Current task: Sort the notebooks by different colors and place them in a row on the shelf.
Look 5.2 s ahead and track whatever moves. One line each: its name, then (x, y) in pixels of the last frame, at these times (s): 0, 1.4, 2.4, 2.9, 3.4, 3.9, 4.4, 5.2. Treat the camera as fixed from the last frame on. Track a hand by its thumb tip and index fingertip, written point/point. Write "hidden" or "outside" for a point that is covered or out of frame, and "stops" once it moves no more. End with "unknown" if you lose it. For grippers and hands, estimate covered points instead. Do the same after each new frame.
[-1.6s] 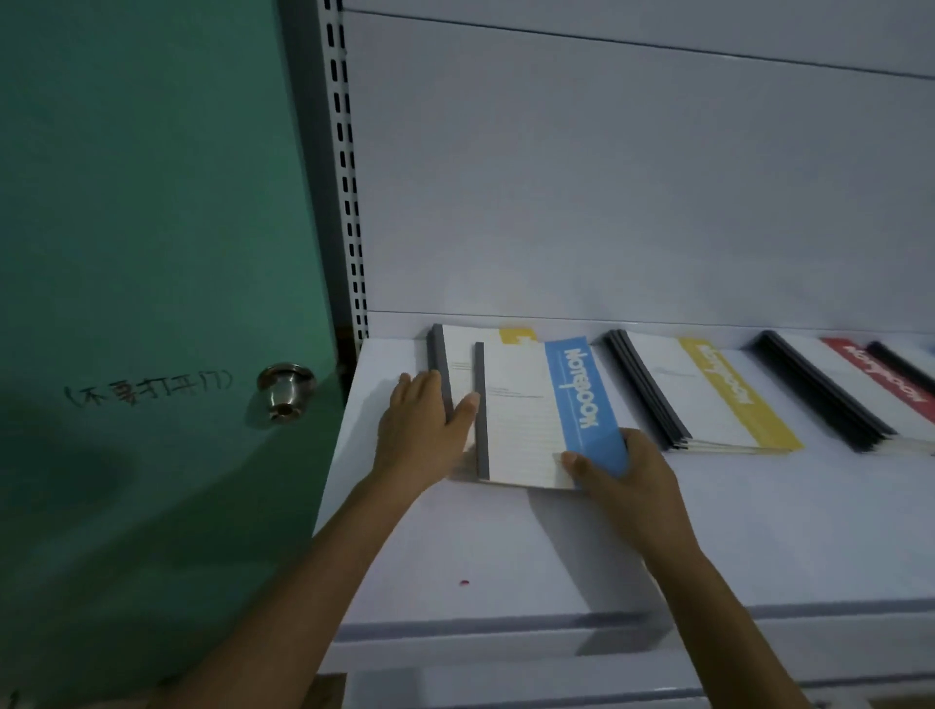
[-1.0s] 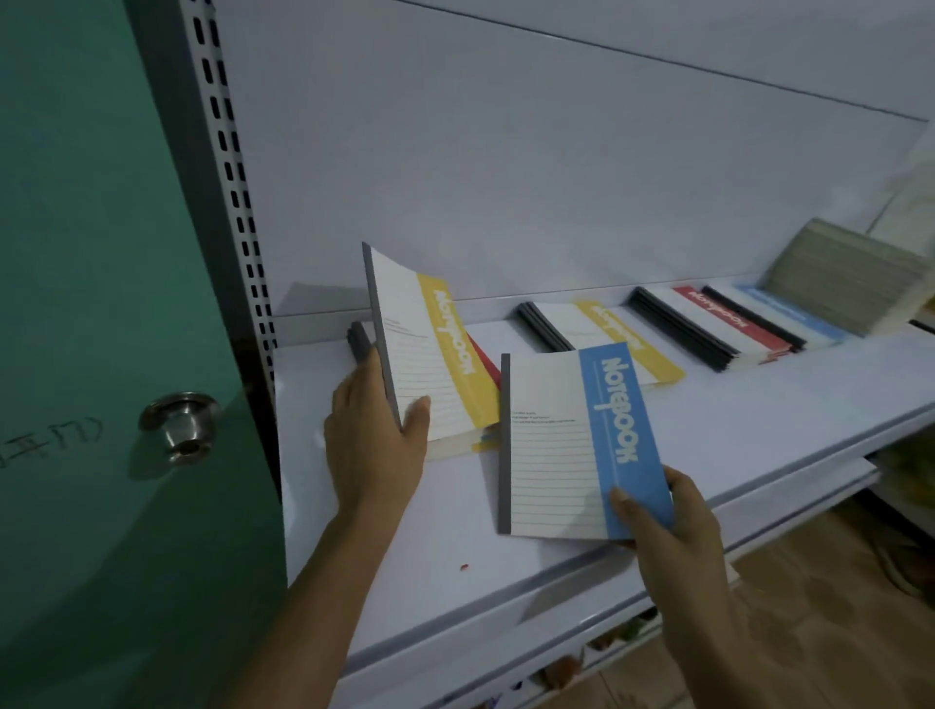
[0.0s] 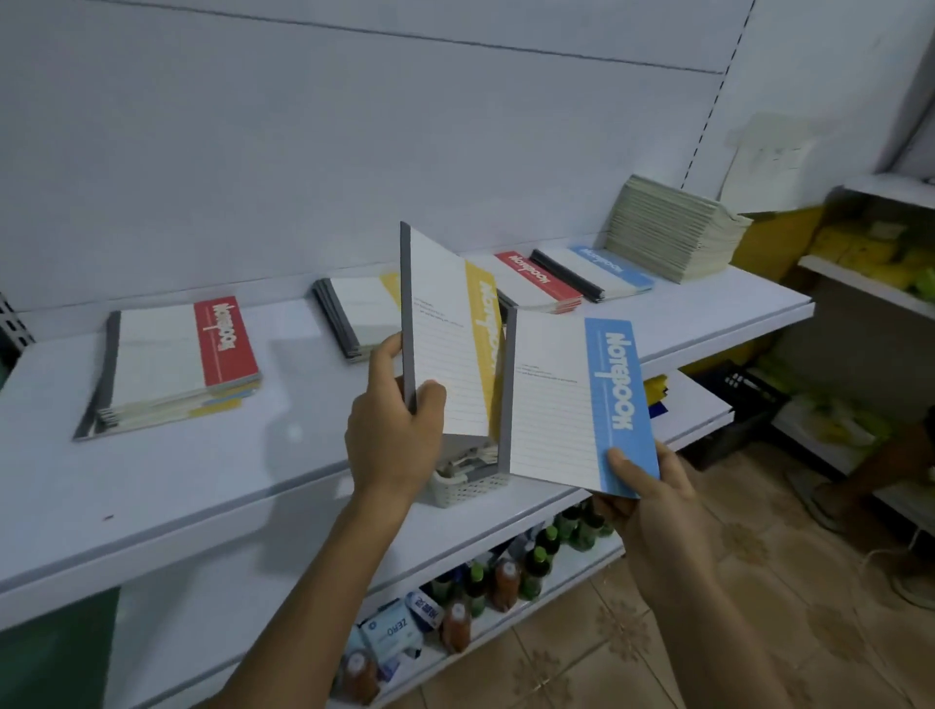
blue-striped notebook: (579, 402) (504, 258) (589, 275) (587, 275) (597, 270) stops
yellow-striped notebook: (451, 336) (382, 309) stops
left hand: (427, 376)/(408, 335) (374, 299)/(370, 283) (616, 289)/(585, 269) (615, 291)/(587, 269) (646, 284)/(625, 259) (527, 363)/(494, 332) (338, 492)/(287, 451) (104, 371)/(76, 351)
right hand: (609, 448)/(623, 427) (538, 274)/(542, 260) (622, 276)/(623, 266) (622, 273)/(621, 262) (650, 265)/(645, 257) (548, 328)/(532, 322) (397, 431)/(383, 432) (182, 362)/(232, 353)

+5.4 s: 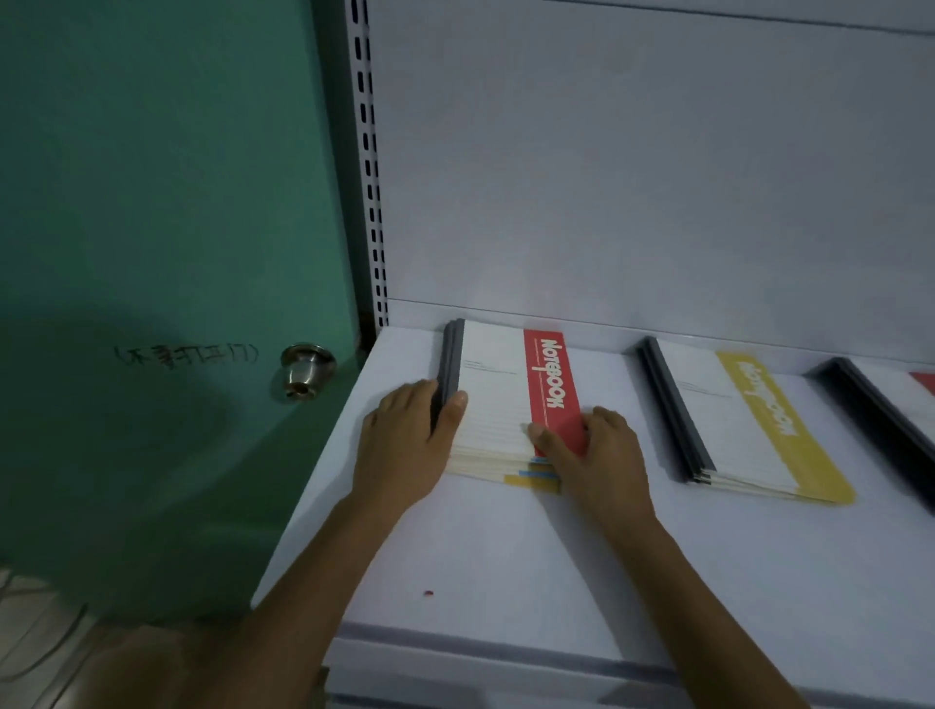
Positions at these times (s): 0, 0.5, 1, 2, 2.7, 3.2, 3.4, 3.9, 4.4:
red-striped notebook: (511, 392) (581, 435) (623, 440) outside outside outside outside outside outside
blue-striped notebook: hidden (477, 385) (449, 339) outside outside (858, 393) (849, 396) outside outside
left hand: (461, 391)/(445, 408) (462, 410)/(444, 395) (397, 378)/(391, 344) outside outside (837, 429)/(829, 392) (841, 429)/(833, 392) outside outside
right hand: (529, 422)/(559, 435) (596, 496)/(637, 475) (643, 493)/(689, 475) outside outside outside outside outside outside

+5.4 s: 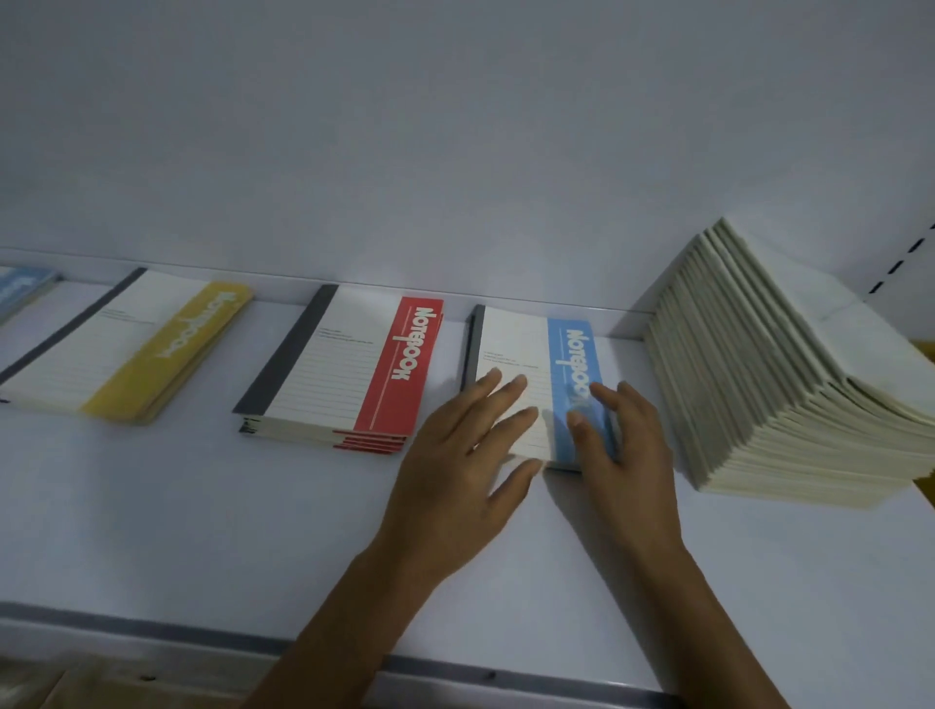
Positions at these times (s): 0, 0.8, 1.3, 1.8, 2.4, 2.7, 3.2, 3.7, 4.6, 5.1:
blue-striped notebook: (19, 289) (19, 289) (19, 289) (19, 289) (44, 338) (31, 391) (42, 389) (10, 374) (200, 473) (256, 325)
yellow-striped notebook: hidden hidden hidden hidden hidden outside outside outside outside (141, 334)
left hand: (537, 456)/(527, 401) outside outside outside outside outside outside outside outside (54, 358)/(86, 322)
right hand: (573, 414)/(588, 381) outside outside outside outside outside outside outside outside (87, 350)/(112, 336)

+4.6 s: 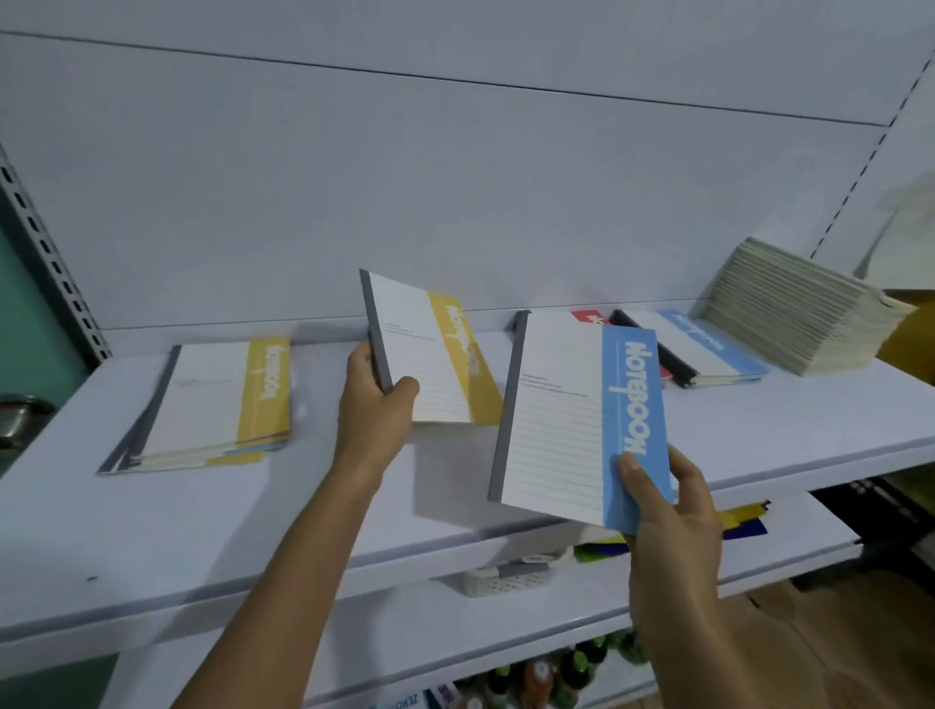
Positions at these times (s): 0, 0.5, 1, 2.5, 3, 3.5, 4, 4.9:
blue-striped notebook: (581, 421) (520, 331) (550, 286) (676, 347) (673, 337) stops
yellow-striped notebook: (213, 398) (213, 398) (213, 398) (213, 398) (213, 398) (213, 398) (213, 398) (249, 417)
left hand: (409, 385)/(396, 341) (394, 385)/(393, 358) (501, 299)/(511, 306) (758, 357)/(717, 317) (739, 433)/(702, 376) (440, 615)/(376, 548) (168, 519)/(107, 464) (168, 394)/(156, 382)
right hand: (629, 449)/(655, 437) (551, 337)/(567, 325) (592, 296)/(603, 283) (728, 346)/(720, 334) (711, 389)/(715, 361) (458, 564)/(449, 505) (161, 457)/(176, 419) (240, 451)/(280, 426)

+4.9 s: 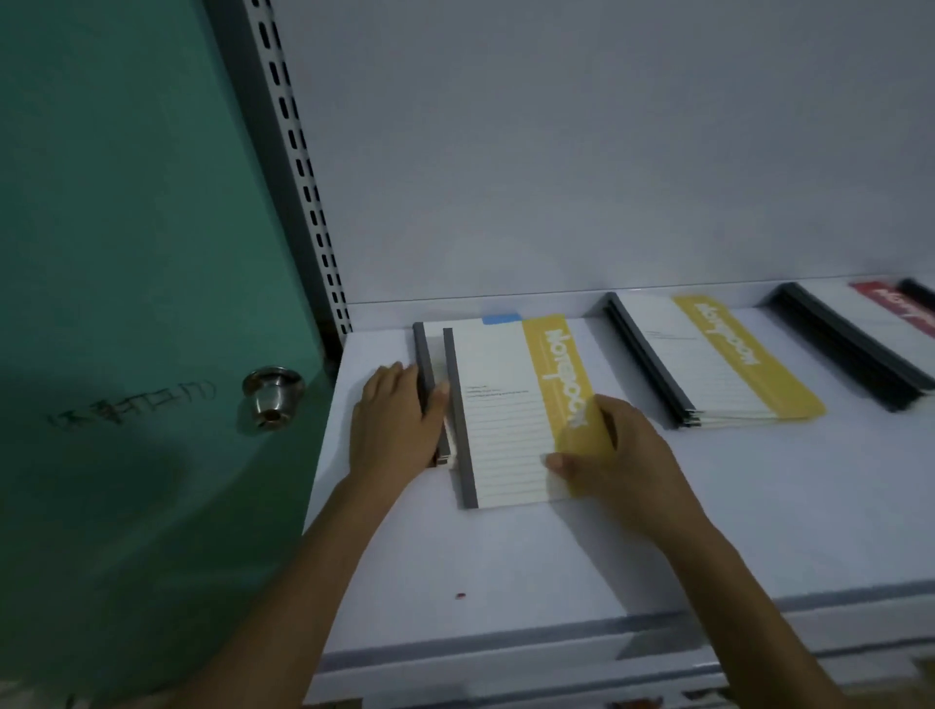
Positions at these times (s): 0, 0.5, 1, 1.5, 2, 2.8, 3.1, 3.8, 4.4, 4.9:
yellow-striped notebook: (529, 412) (632, 483) (847, 531) outside (737, 350) (708, 353) stops
blue-striped notebook: (443, 339) (471, 382) (554, 369) (702, 420) (651, 304) outside outside outside outside outside
left hand: (445, 383)/(415, 364) (438, 399)/(411, 363) (512, 403)/(484, 339) (652, 448)/(639, 432) (627, 335)/(627, 324) outside outside outside outside outside/(857, 579)
right hand: (543, 456)/(575, 428) (665, 535)/(720, 473) (913, 606)/outside outside (785, 366)/(784, 342) outside outside outside outside outside

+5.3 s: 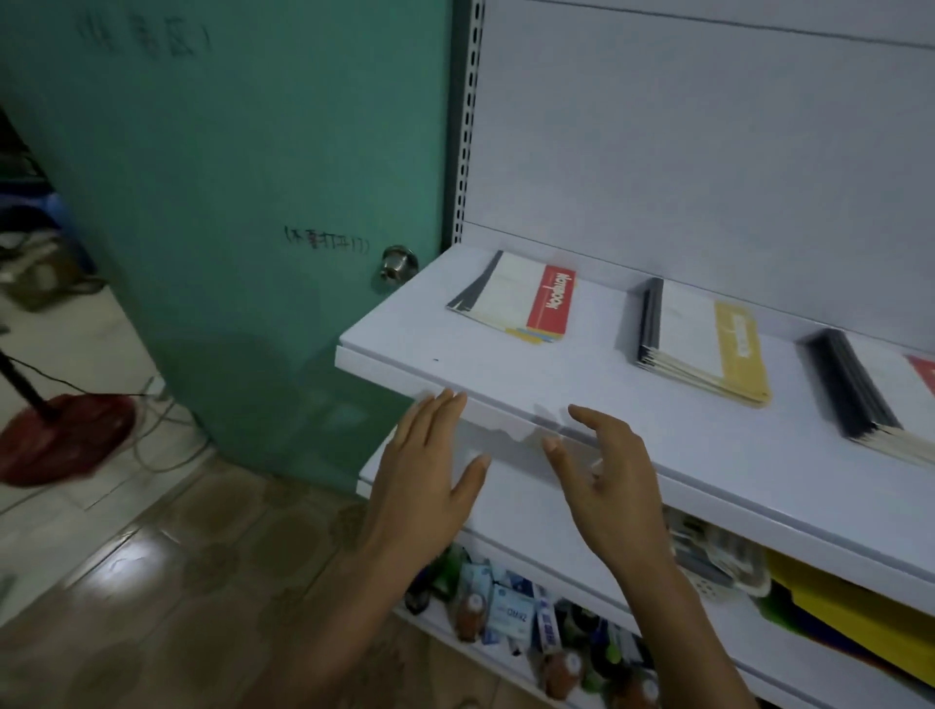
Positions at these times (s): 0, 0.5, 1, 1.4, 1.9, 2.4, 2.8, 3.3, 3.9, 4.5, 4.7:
red-striped notebook: (520, 294) (520, 294) (540, 343) (524, 369) (543, 389) (829, 550) outside outside outside outside outside
yellow-striped notebook: hidden hidden (502, 251) (492, 284) (490, 261) (695, 381) (752, 315) (706, 335) stops
left hand: (484, 449)/(459, 385) (429, 322)/(428, 290) (476, 279)/(486, 265) (466, 287)/(465, 277) (457, 254)/(472, 240) (641, 359)/(679, 319) (691, 308)/(730, 298) (650, 351)/(675, 328) (764, 396)/(750, 381) (785, 395)/(763, 364) (781, 385)/(769, 372)
right hand: (552, 437)/(566, 409) (523, 267)/(557, 275) (490, 332)/(560, 327) (489, 357)/(570, 366) (535, 406)/(556, 415) (869, 645)/(907, 653) outside outside (911, 409)/(911, 421) outside (885, 391)/(884, 375)

